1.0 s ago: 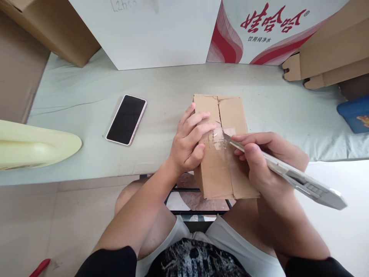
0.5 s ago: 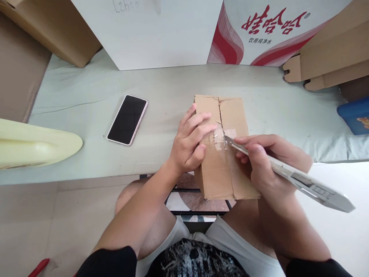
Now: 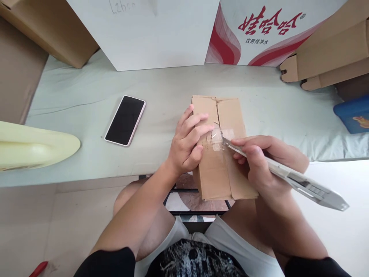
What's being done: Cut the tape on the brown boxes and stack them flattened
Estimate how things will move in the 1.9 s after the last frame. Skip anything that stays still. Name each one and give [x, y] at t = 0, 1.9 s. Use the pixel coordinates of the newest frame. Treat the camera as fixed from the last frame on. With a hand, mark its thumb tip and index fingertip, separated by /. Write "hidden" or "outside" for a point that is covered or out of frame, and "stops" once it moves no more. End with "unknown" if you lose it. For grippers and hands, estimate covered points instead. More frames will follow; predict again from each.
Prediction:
white utility knife: [287, 175] [301, 141]
small brown cardboard box: [222, 148] [206, 136]
left hand: [201, 148]/[217, 129] [180, 130]/[189, 111]
right hand: [243, 146]/[235, 150] [297, 121]/[285, 119]

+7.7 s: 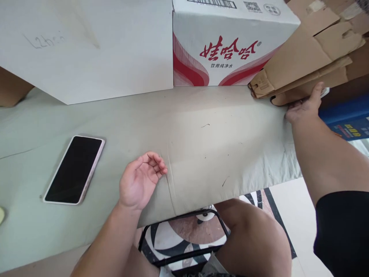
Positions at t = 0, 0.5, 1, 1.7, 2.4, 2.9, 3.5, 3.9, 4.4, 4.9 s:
white utility knife: hidden [306, 74] [303, 70] [337, 78] outside hidden hidden hidden hidden hidden
small brown cardboard box: hidden [308, 64] [319, 38] outside stops
small brown cardboard box: [13, 88] [13, 88] [13, 88] [13, 88] outside outside [164, 158] [165, 187] [172, 185] [180, 178]
stack of flattened brown boxes: hidden [299, 44] [300, 26] [300, 47] stops
left hand: [149, 156]/[157, 162] [145, 152]/[156, 161] [141, 157]/[155, 163] [116, 168]/[140, 172] outside outside [17, 184]/[43, 153] [27, 211]/[96, 155] unknown

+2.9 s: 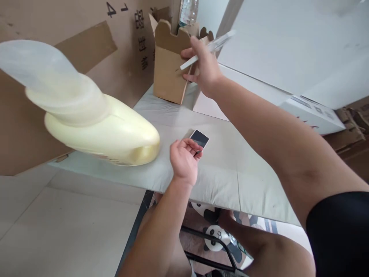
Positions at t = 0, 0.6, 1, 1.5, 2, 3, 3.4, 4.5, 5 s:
white utility knife: [208, 50] outside outside outside outside [347, 188] [350, 205] outside [327, 202]
small brown cardboard box: [176, 65] [260, 162] [264, 178] [272, 178] [275, 176] [264, 170] [251, 175] [269, 161] [261, 174]
left hand: [178, 140]/[192, 145] [224, 140]/[221, 132] [279, 151]/[260, 144] [280, 157]/[249, 162] [278, 148]/[246, 160] [282, 164]/[254, 155] [263, 158]/[260, 143] [266, 165]/[242, 167] [244, 158]/[234, 149]
right hand: [184, 42]/[186, 57] outside/[349, 206] outside outside/[358, 211] outside [313, 176]/[336, 177] [339, 202]/[329, 192] [357, 199]/[358, 194] [302, 196]/[311, 193]

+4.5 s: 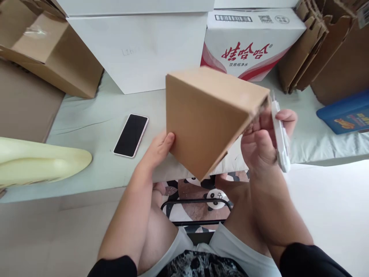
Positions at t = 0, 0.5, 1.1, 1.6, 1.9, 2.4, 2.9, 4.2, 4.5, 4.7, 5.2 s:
white utility knife: [280, 135] [240, 148] [262, 154] [236, 173] [233, 169] [230, 170] [233, 172] hidden [275, 140] [246, 134] [233, 136]
small brown cardboard box: [210, 119] [204, 137] [203, 153] [198, 154] [198, 155] [197, 156] [197, 156] [198, 154] [189, 137] [179, 123] [184, 124]
left hand: [172, 132]/[179, 139] [170, 130]/[166, 123] [184, 155]/[197, 140] [189, 161]/[197, 143] [188, 162]/[197, 143] [188, 162]/[197, 143] [188, 162]/[196, 143] [185, 162]/[194, 144] [171, 151]/[175, 131] [165, 139]/[160, 121] [192, 164]/[185, 143]
right hand: [257, 134]/[272, 124] [218, 150]/[225, 144] [249, 139]/[232, 131] [212, 155]/[209, 148] [212, 155]/[207, 150] [208, 156]/[204, 151] [210, 157]/[205, 154] unknown

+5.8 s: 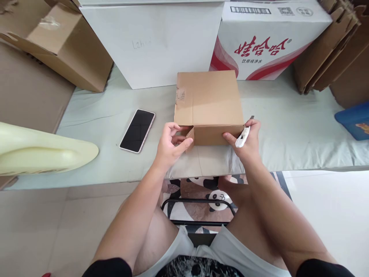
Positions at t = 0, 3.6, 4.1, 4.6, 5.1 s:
white utility knife: [244, 134] [245, 136] [281, 155] outside outside
small brown cardboard box: [209, 106] [196, 145] [204, 116] [304, 73] outside
left hand: [192, 139]/[179, 131] [169, 122]/[173, 123] [171, 122]/[171, 122] [177, 125]/[182, 131] [193, 126]/[195, 135]
right hand: [223, 134]/[246, 127] [228, 137]/[239, 130] [254, 143]/[247, 139] unknown

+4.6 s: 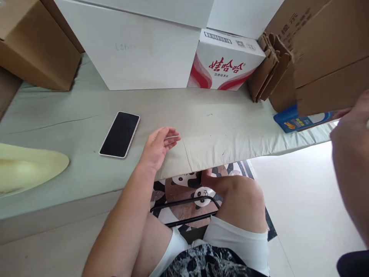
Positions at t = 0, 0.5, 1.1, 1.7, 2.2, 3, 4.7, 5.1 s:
white utility knife: [290, 105] [323, 74] [306, 44] outside outside [280, 176] hidden [249, 150]
small brown cardboard box: [256, 89] [308, 65] [277, 74] stops
small brown cardboard box: [37, 46] [37, 46] [37, 46] outside [39, 19] [204, 144] [198, 128] [190, 138]
left hand: [171, 126]/[173, 132] [185, 126]/[185, 135] [153, 128]/[164, 137] [106, 138]/[117, 148] [72, 143]/[84, 137] [135, 116]/[135, 105] [168, 113]/[165, 111] [167, 115]/[164, 101]

